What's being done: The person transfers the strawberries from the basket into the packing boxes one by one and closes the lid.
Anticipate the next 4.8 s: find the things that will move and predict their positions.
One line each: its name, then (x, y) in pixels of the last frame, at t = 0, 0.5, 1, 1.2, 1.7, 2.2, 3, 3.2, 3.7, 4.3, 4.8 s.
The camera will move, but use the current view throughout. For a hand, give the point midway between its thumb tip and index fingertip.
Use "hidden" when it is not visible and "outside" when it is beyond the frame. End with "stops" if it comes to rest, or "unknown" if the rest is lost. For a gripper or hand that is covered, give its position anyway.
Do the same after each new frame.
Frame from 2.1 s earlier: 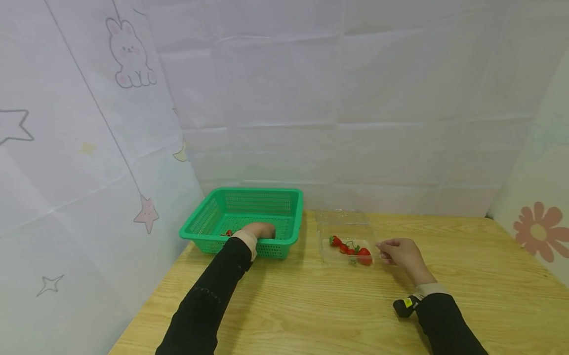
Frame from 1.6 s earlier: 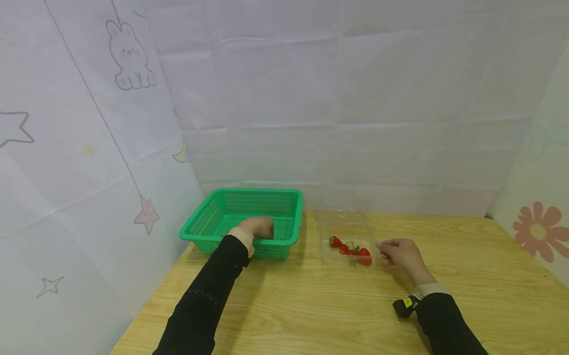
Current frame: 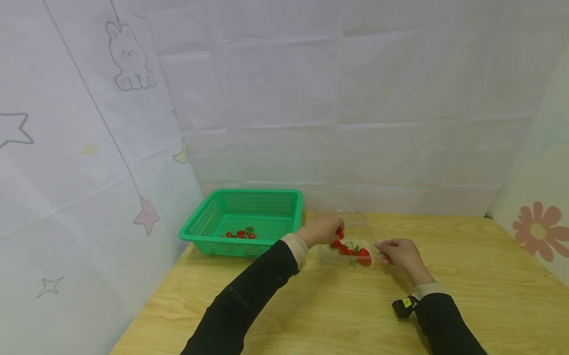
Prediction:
small red strawberry: (340, 235) (343, 250) hidden hidden hidden hidden (339, 257) stops
left hand: (346, 239) (348, 254) (348, 258) (348, 258) (349, 258) (349, 257) (323, 224) (310, 219) (290, 230) (288, 243) (290, 244)

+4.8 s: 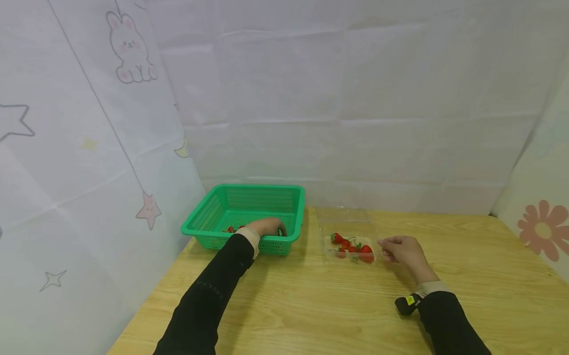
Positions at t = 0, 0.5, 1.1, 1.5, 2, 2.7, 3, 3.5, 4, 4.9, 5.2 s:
pointed red strawberry: hidden hidden (281, 224) (282, 219) (308, 213) (340, 232) (341, 239) (343, 244) stops
left hand: (292, 240) (291, 239) (288, 227) (289, 221) (315, 216) (346, 236) (346, 241) (343, 244) (343, 245) (344, 247) (346, 241)

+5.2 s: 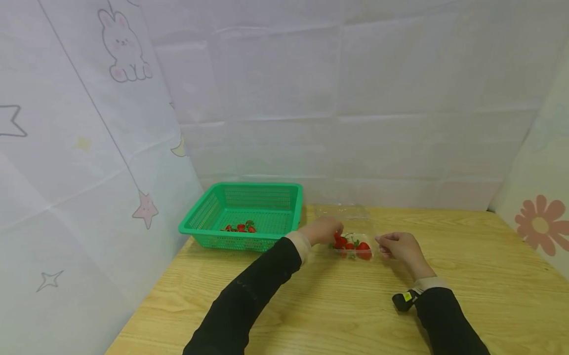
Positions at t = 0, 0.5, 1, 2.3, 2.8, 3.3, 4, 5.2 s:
red strawberry with green leaves: hidden hidden hidden hidden hidden hidden (283, 228) (338, 216)
left hand: (344, 239) (322, 216) (297, 220) (290, 236) (291, 236) (292, 237) (292, 231) (348, 222)

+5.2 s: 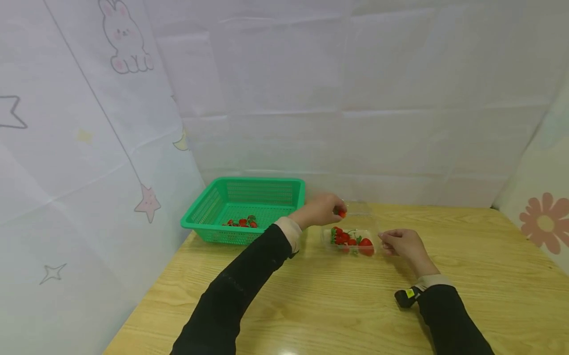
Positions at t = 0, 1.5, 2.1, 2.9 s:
red strawberry with green leaves: (341, 212) hidden hidden (354, 239)
left hand: (351, 218) (362, 241) (368, 239) (320, 208)

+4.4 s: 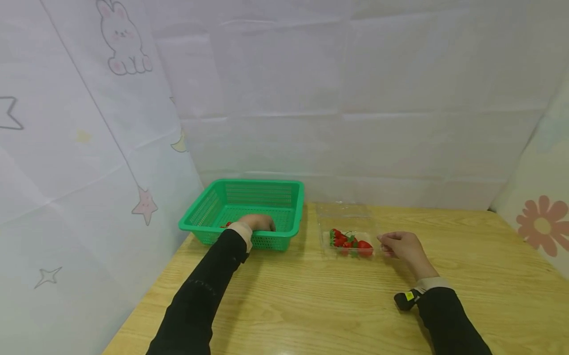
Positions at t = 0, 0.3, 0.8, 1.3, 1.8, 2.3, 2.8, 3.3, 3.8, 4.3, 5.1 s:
round red strawberry: hidden hidden hidden (274, 214) (299, 205) (331, 217) (336, 233) hidden hidden hidden (328, 239)

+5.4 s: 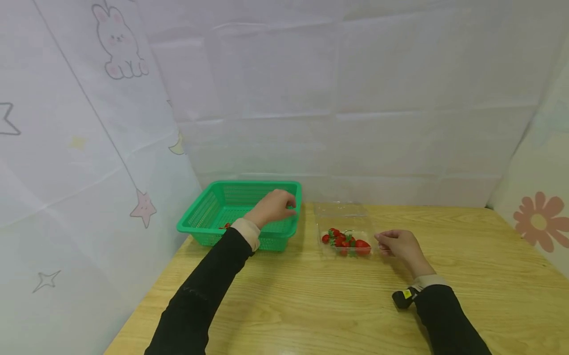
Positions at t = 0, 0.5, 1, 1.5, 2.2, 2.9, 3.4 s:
left hand: (303, 213) (275, 223) (269, 233) (270, 235) (272, 233) (269, 231) (280, 213)

